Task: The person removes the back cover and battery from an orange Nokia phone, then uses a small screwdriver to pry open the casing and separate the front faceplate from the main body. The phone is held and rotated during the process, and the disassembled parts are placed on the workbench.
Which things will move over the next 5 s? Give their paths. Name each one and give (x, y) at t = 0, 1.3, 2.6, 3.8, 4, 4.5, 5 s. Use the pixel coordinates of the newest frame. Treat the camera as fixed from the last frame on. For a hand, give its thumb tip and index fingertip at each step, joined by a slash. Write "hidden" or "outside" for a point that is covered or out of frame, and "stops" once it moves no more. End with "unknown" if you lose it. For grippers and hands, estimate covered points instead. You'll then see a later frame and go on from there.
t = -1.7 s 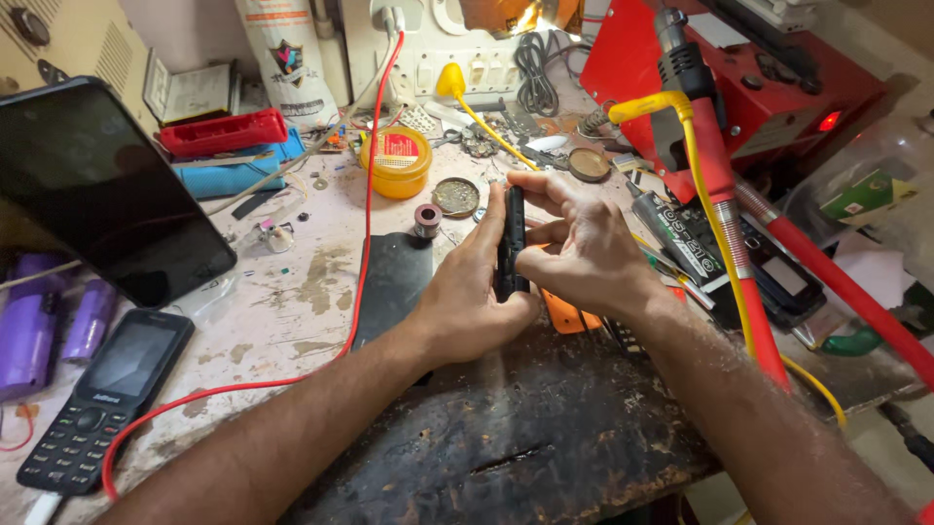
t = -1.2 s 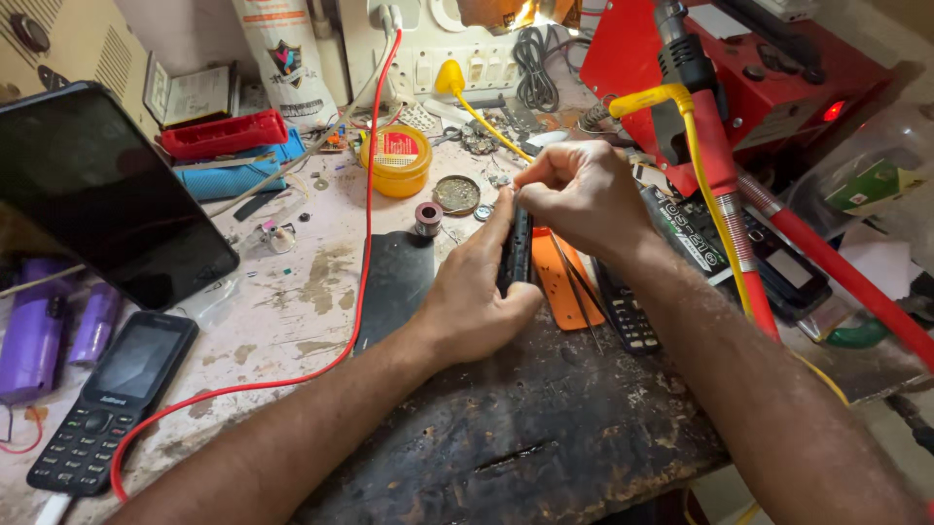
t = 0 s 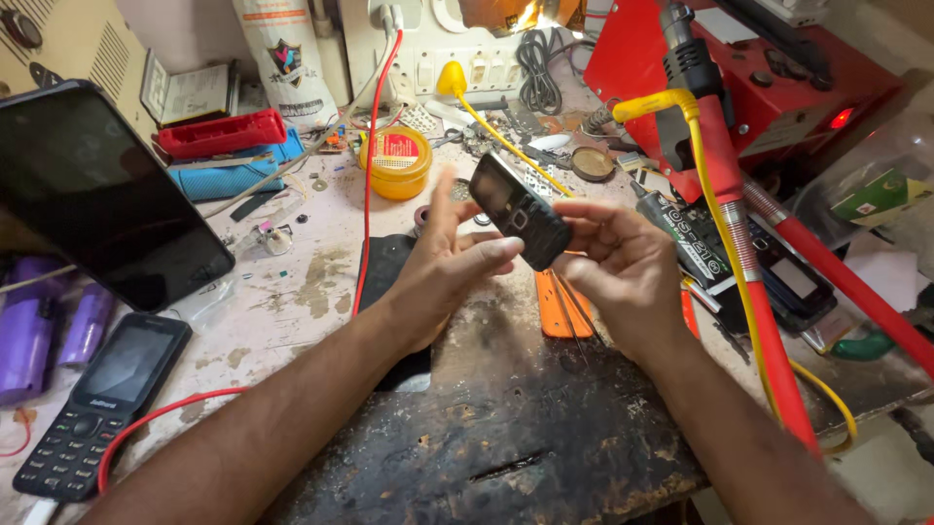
phone main body with screen and circuit board: (521, 209) (497, 241) (537, 231) (620, 257) (619, 251) (484, 257) (450, 237)
phone front faceplate with keypad: (515, 213) (491, 245) (507, 273) (503, 296) (507, 315) stops
left hand: (506, 246)/(446, 173) (493, 256)/(468, 180) (502, 244)/(487, 188) (503, 282)/(477, 194) (535, 282)/(505, 195) (532, 245)/(475, 200) (488, 247)/(430, 200)
right hand: (556, 257)/(555, 208) (527, 300)/(525, 253) (577, 271)/(568, 231) (683, 290)/(675, 255) (673, 291)/(678, 254) (553, 337)/(574, 302) (599, 323)/(606, 326)

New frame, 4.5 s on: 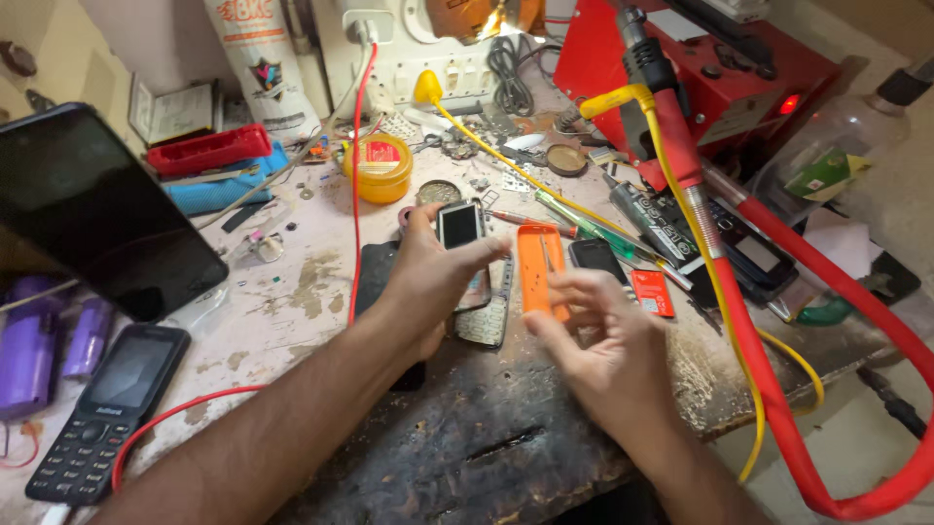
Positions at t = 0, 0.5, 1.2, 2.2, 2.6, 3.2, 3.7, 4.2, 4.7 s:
phone main body with screen and circuit board: (464, 254) (431, 238) (426, 211) (421, 230) (457, 246) (454, 241) (475, 239) (454, 246) (455, 252)
phone front faceplate with keypad: (486, 306) (486, 306) (486, 306) (529, 273) (526, 241) (523, 222) stops
orange phone back cover: (540, 270) (540, 270) (540, 270) (525, 262) (521, 237) (521, 221) stops
black metal tweezers: (550, 274) (560, 280) (589, 266) (589, 266) (589, 266) (589, 266) (589, 266) (587, 267) (590, 189)
left hand: (508, 239)/(454, 201) (468, 245)/(410, 204) (452, 206)/(426, 188) (443, 227)/(403, 184) (461, 247)/(454, 201) (463, 245)/(431, 181) (467, 263)/(441, 188) (473, 279)/(451, 209) (476, 288)/(463, 228)
right hand: (532, 325)/(550, 290) (575, 310)/(582, 312) (485, 343)/(505, 308) (520, 315)/(540, 284) (522, 276)/(536, 250) (462, 313)/(462, 254) (509, 258)/(488, 249) (588, 276)/(610, 256) (565, 183)/(566, 168)

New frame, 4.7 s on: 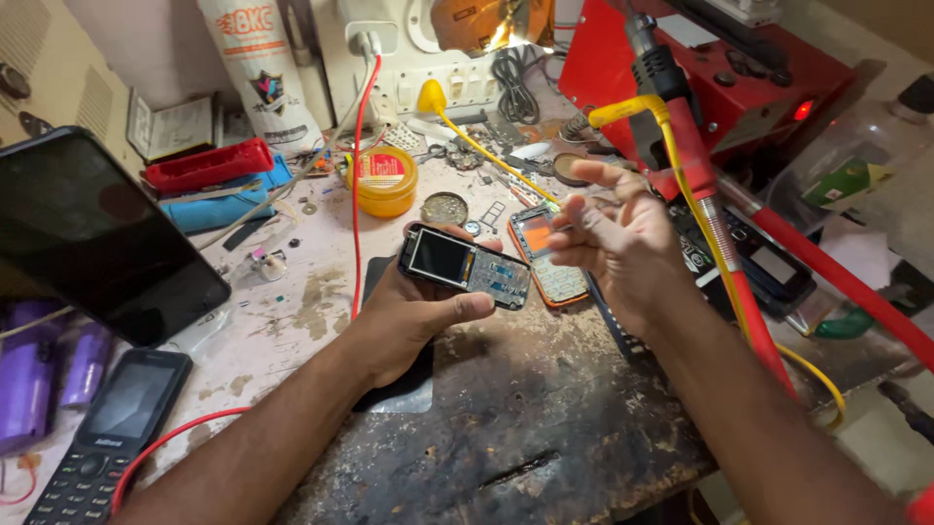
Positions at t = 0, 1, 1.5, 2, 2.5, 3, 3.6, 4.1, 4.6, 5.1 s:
phone main body with screen and circuit board: (466, 268) (461, 267) (465, 273) (470, 273) (477, 282) (479, 279) (479, 282) (485, 287) (489, 292) (506, 297)
black metal tweezers: (606, 201) (600, 207) (582, 203) (591, 216) (574, 203) (594, 224) (582, 230) (571, 204) (558, 214) (604, 198)
left hand: (489, 306)/(473, 243) (481, 306)/(476, 241) (483, 313)/(480, 248) (489, 315)/(486, 249) (490, 327)/(497, 257) (489, 318)/(494, 265) (493, 324)/(501, 266) (494, 324)/(496, 275) (495, 328)/(509, 256) (483, 286)/(505, 259)
right hand: (579, 195)/(579, 179) (543, 234)/(569, 211) (546, 224)/(560, 211) (526, 244)/(559, 216) (534, 229)/(544, 215) (529, 242)/(563, 220) (518, 252)/(547, 228) (525, 228)/(537, 219) (530, 228)/(536, 221) (542, 225)/(565, 201)

